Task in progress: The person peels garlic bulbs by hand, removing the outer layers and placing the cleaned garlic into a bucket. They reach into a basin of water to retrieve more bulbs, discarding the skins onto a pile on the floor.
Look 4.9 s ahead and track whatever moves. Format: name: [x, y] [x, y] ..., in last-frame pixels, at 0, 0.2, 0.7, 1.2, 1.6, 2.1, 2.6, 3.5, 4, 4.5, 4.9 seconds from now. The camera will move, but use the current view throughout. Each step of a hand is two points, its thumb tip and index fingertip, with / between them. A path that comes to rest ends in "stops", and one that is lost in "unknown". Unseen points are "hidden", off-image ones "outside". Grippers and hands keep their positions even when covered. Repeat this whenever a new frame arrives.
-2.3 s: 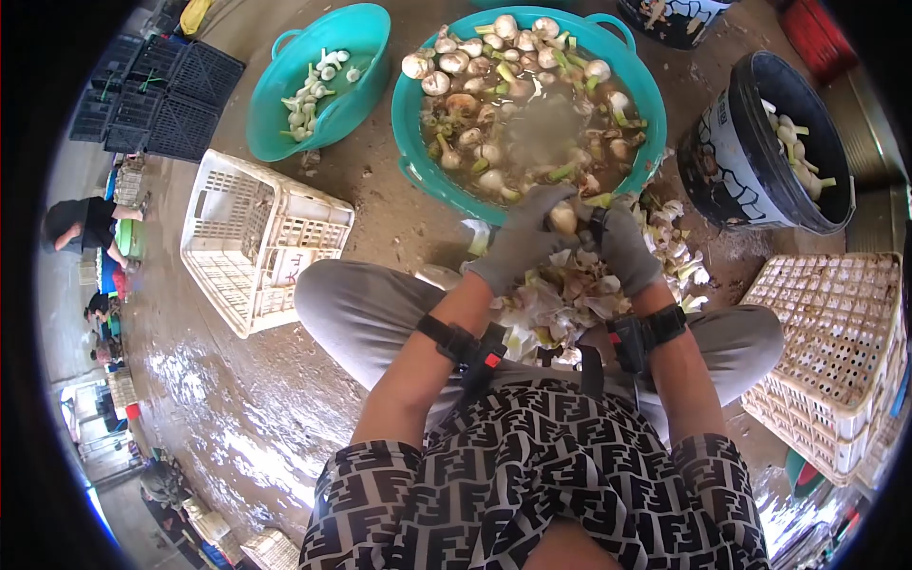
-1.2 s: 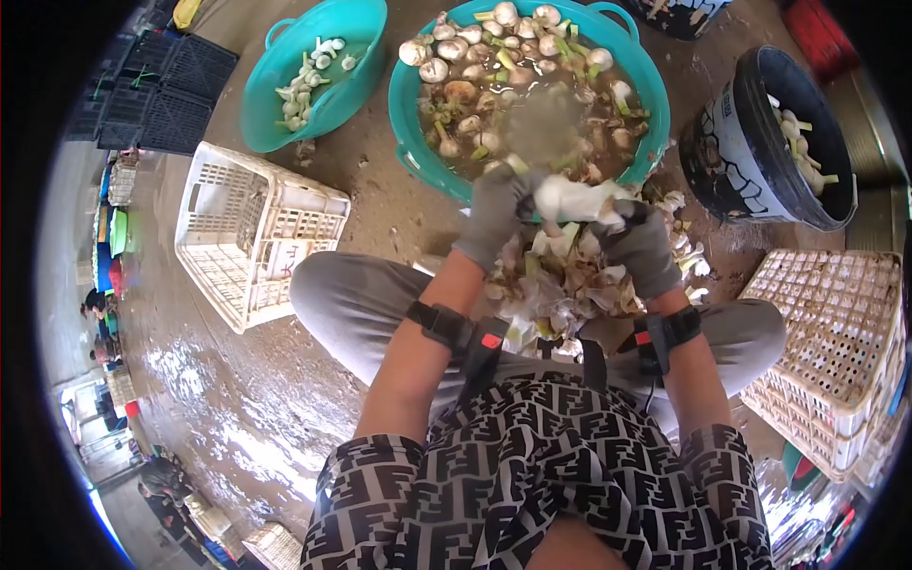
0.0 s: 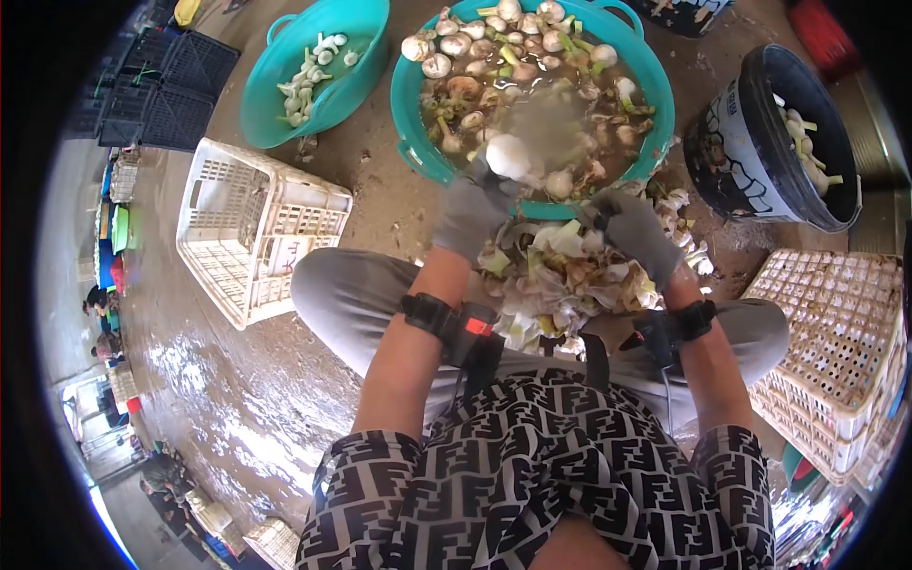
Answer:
garlic bulb: [507, 157] [540, 175] [502, 164] [799, 105] hidden hidden hidden hidden hidden hidden hidden
garlic bulb: hidden hidden hidden hidden [534, 180] [562, 194] [569, 194] [556, 195] [503, 152] [522, 158] [544, 187]
left hand: [484, 156]/[504, 146] [517, 170]/[534, 161] [477, 150]/[488, 159] [505, 183]/[513, 155] [539, 205]/[530, 166] [572, 224]/[567, 167] [550, 179]/[567, 178] [549, 179]/[534, 173] [476, 140]/[490, 148] [494, 149]/[512, 156] [515, 171]/[528, 178]
right hand: [599, 216]/[595, 210] [565, 190]/[556, 196] [566, 239]/[560, 189] [783, 135]/[770, 102] [567, 188]/[568, 194] [581, 194]/[575, 190] [581, 208]/[575, 194] [575, 219]/[576, 204] [639, 233]/[641, 208] [610, 172]/[605, 170] [567, 193]/[572, 179]

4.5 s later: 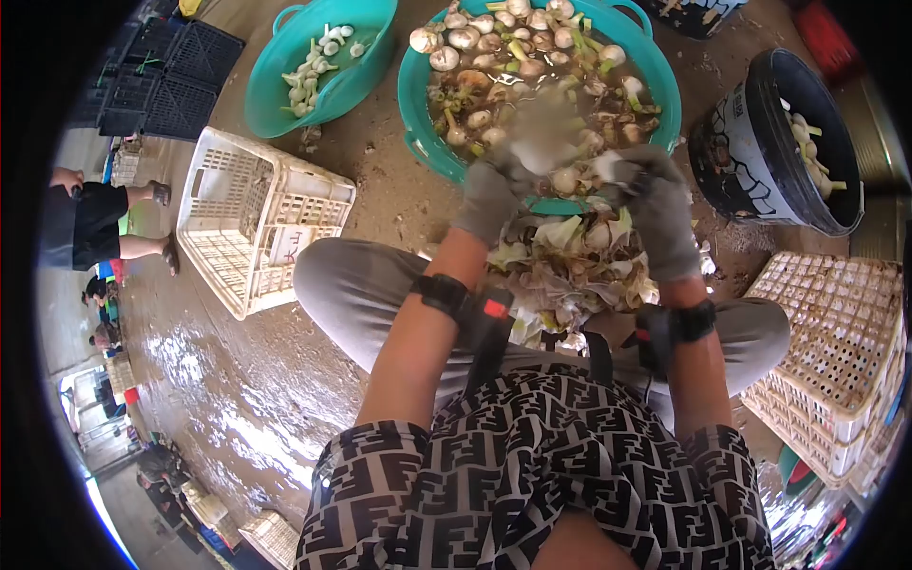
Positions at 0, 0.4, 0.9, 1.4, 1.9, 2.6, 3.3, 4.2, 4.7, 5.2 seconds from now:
garlic bulb: [530, 151] [552, 181] [561, 186] [824, 133] hidden hidden hidden hidden hidden hidden
garlic bulb: hidden hidden hidden hidden hidden [581, 182] [578, 180] [604, 194] hidden hidden
left hand: [503, 142]/[520, 150] [522, 164]/[536, 172] [536, 155]/[540, 161] [547, 155]/[542, 148] [584, 156]/[573, 139] [569, 172]/[577, 168] [564, 162]/[560, 169] [579, 170]/[577, 158] [538, 182]/[539, 149] [585, 205]/[578, 144]
right hand: [620, 168]/[615, 166] [575, 188]/[580, 174] [570, 212]/[576, 170] [711, 167]/[707, 146] [568, 177]/[578, 158] [597, 198]/[594, 191] [603, 205]/[603, 191] [620, 204]/[625, 171] [680, 162]/[665, 146] [589, 171]/[588, 181]

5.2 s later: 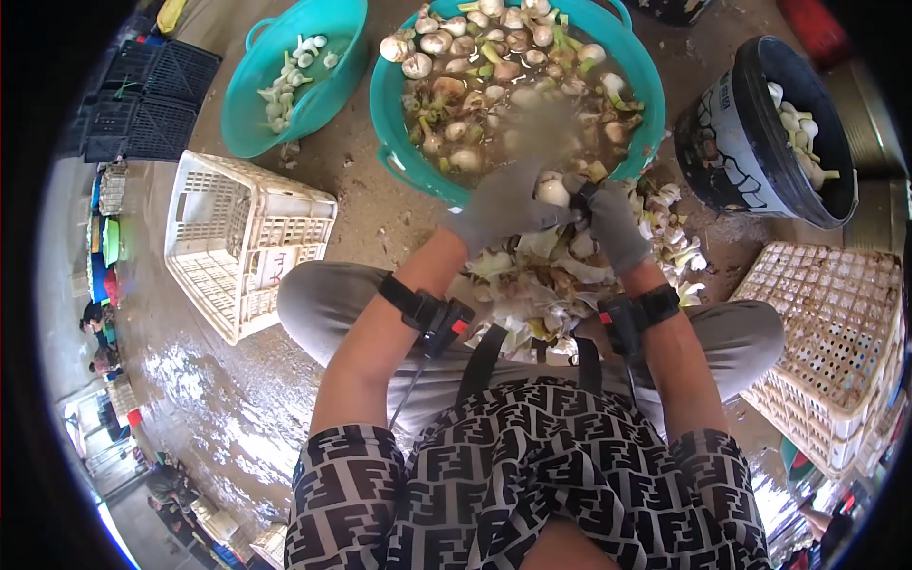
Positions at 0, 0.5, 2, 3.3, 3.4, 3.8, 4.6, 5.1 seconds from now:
garlic bulb: [553, 191] [545, 196] [492, 170] hidden hidden hidden hidden hidden
garlic bulb: hidden hidden hidden [560, 193] [563, 194] [566, 211] [559, 203] [565, 225]
left hand: [564, 219]/[554, 153] [529, 173]/[551, 178] [473, 154]/[476, 172] [572, 212]/[561, 166] [575, 212]/[564, 172] [554, 190]/[564, 192] [536, 169]/[535, 181] [558, 196]/[550, 192]
right hand: [568, 181]/[567, 191] [574, 214]/[572, 200] [590, 282]/[590, 245] [577, 193]/[572, 194] [588, 188]/[579, 197] [583, 209]/[579, 208] [592, 219]/[592, 212] [648, 217]/[650, 209]

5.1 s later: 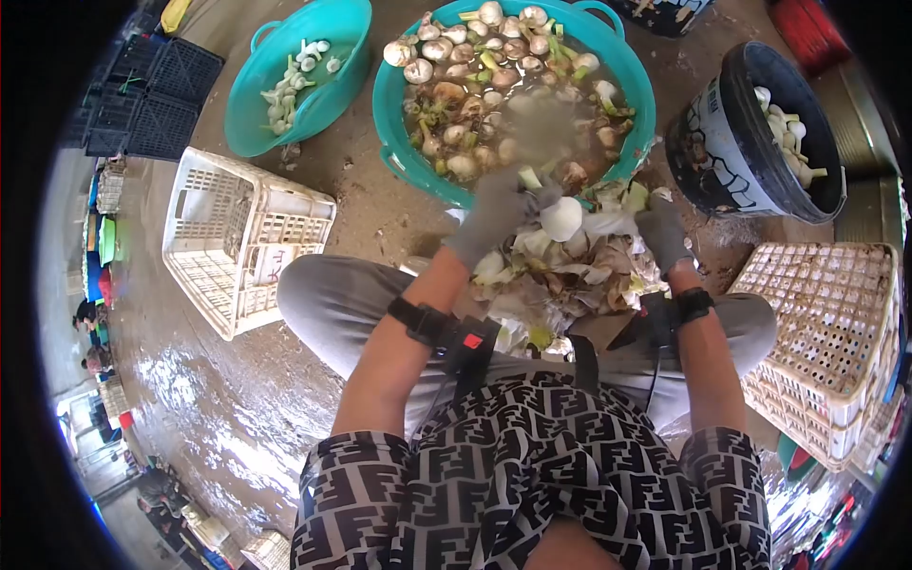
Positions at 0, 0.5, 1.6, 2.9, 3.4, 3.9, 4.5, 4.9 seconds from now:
garlic bulb: [560, 217] [532, 178] hidden hidden hidden hidden hidden hidden
garlic bulb: hidden hidden [520, 179] [539, 189] [551, 195] [474, 155] [700, 121] [773, 101]
left hand: [553, 188]/[545, 186] [515, 165]/[513, 158] [526, 193]/[517, 171] [523, 162]/[536, 188] [536, 181]/[532, 171] [452, 154]/[460, 152] [508, 182]/[498, 158] [478, 184]/[470, 155]
right hand: [639, 214]/[642, 208] [567, 198]/[579, 163] [573, 189]/[566, 179] [586, 219]/[581, 208] [610, 224]/[618, 202] [608, 284]/[617, 243] [663, 145]/[656, 123] [634, 157]/[619, 141]

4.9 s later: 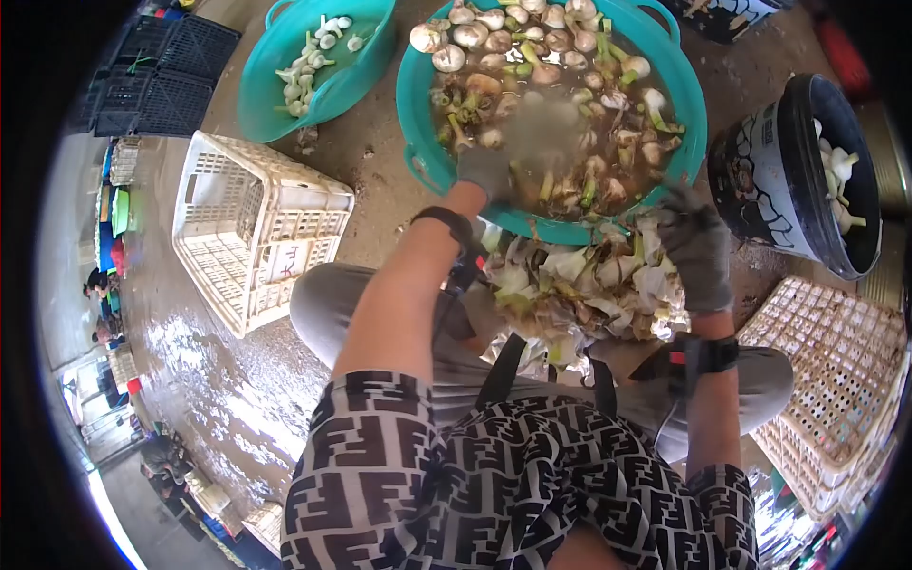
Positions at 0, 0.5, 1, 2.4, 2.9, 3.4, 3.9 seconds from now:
garlic bulb: hidden [575, 215] [578, 204] [586, 195] [569, 193] [682, 177] [845, 179]
left hand: [510, 197]/[503, 161] [587, 267]/[587, 180] [572, 191]/[594, 206] [591, 233]/[595, 212] [559, 203]/[562, 196] [576, 230]/[566, 210] [539, 209]/[527, 170]
right hand: [690, 202]/[675, 178] [601, 220]/[595, 228] [612, 248]/[612, 235] [619, 242]/[622, 226] [650, 266]/[659, 256] [710, 232]/[695, 194] [661, 223]/[647, 209]

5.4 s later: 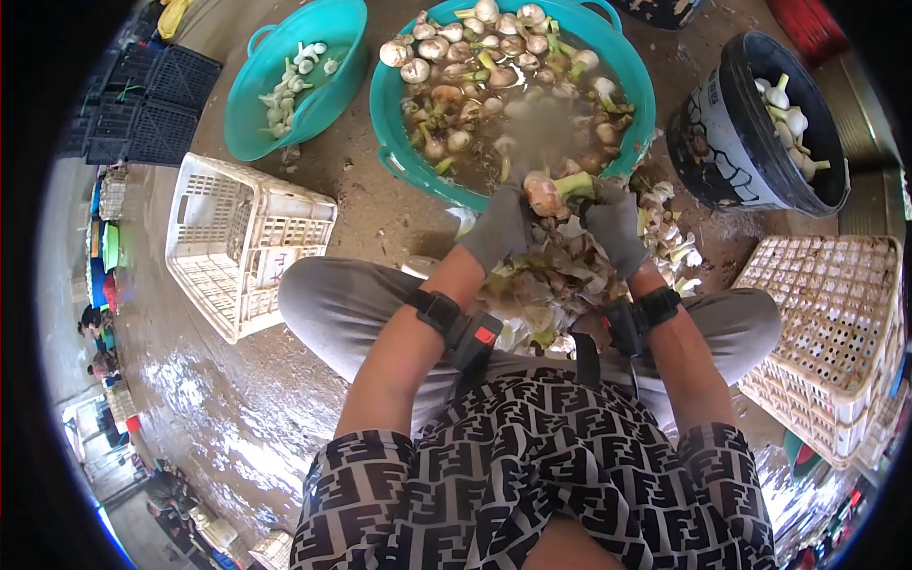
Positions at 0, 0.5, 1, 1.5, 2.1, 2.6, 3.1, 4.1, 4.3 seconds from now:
pinkish garlic bulb: [544, 194] [541, 195] [543, 166] [564, 182] [570, 192] [572, 207] stops
left hand: [525, 162]/[555, 178] [527, 163]/[555, 177] [518, 154]/[526, 165] [562, 191]/[558, 186] [555, 195]/[554, 183] [555, 202]/[555, 188] [560, 195]/[558, 180] [561, 194]/[555, 194] [537, 172]/[553, 174]
right hand: [575, 200]/[575, 184] [584, 209]/[577, 200] [646, 197]/[641, 185] [582, 193]/[582, 177] [592, 196]/[595, 188] [615, 210]/[620, 196] [573, 224]/[569, 208] [572, 226]/[570, 205] [583, 229]/[570, 211]

